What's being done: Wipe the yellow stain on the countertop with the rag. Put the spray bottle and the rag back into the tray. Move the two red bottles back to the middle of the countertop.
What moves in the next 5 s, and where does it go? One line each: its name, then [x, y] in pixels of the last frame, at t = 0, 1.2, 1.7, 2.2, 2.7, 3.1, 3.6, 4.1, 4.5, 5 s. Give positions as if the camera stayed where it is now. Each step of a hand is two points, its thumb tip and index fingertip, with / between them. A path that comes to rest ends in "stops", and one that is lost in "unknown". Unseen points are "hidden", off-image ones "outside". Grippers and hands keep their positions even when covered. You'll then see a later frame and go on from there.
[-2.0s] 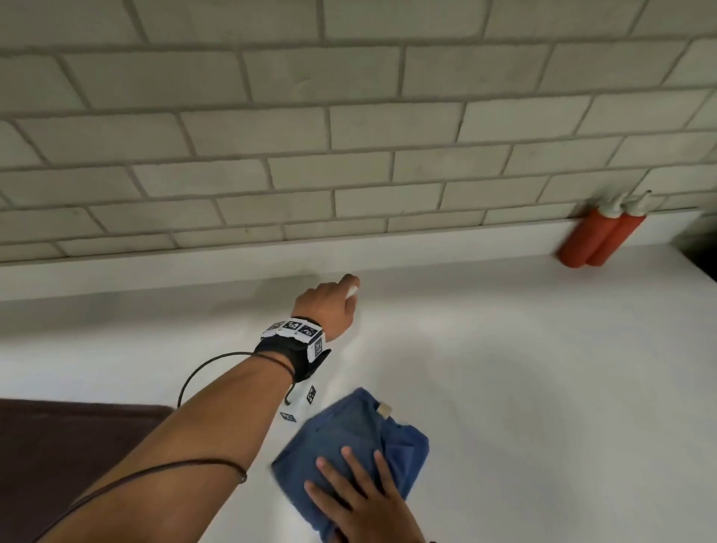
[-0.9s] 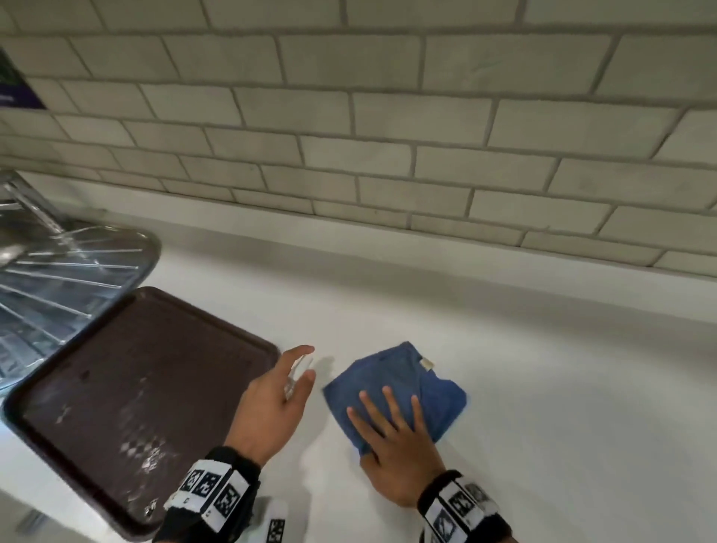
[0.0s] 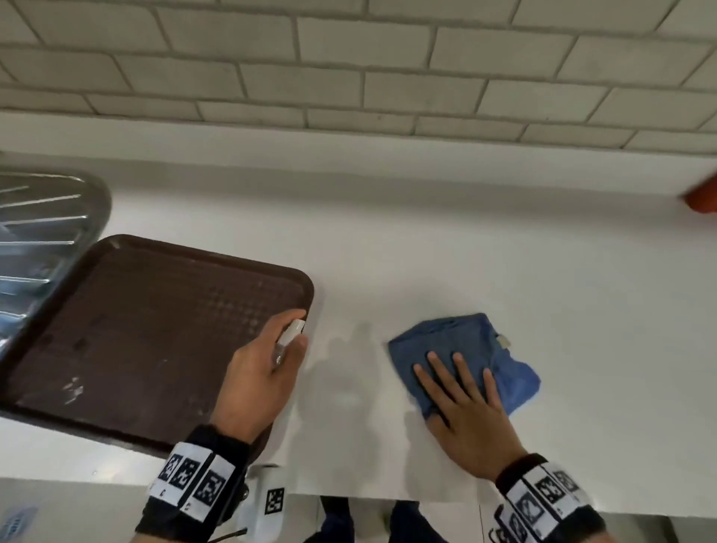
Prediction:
blue rag: [462, 363] [454, 448] [311, 440] [190, 367] [227, 357] [217, 356] [232, 341] stops
small clear spray bottle: [286, 341] [308, 523] [186, 442] [25, 358] [89, 298] [116, 294] [123, 296] stops
left hand: [302, 337]/[304, 311] [332, 517]/[334, 479] [216, 436]/[210, 403] [48, 354]/[41, 324] [100, 291]/[94, 277] [124, 291]/[117, 276] [177, 384]/[164, 370] unknown
right hand: [429, 422]/[418, 378] [447, 492]/[419, 470] [325, 399]/[309, 409] [197, 327]/[181, 327] [226, 362]/[246, 299] [240, 347]/[239, 322] [326, 445]/[322, 427] unknown

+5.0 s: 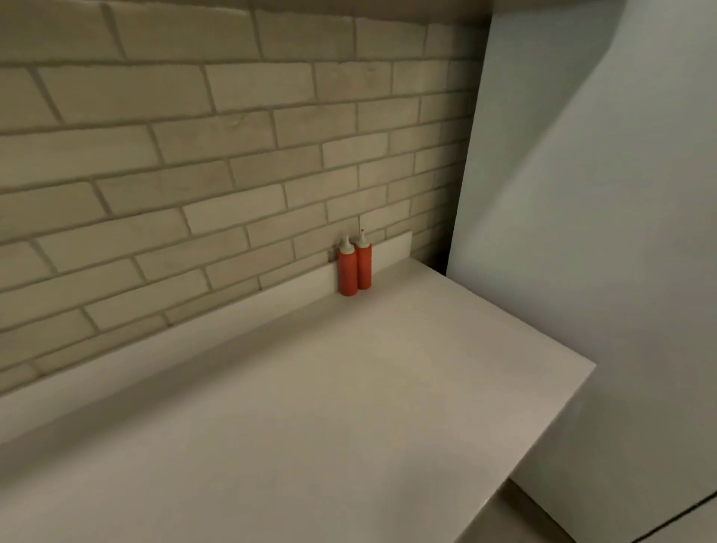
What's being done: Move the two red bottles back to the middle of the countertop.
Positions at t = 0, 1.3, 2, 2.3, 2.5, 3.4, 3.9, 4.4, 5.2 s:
red squeeze bottle with white cap: [347, 270] [347, 270] [348, 269] [347, 271] [346, 266] [301, 390] [201, 498] [143, 425] [136, 360]
red squeeze bottle with red-tipped nozzle: [363, 264] [363, 264] [364, 263] [365, 262] [367, 258] [372, 340] [277, 428] [210, 390] [172, 353]

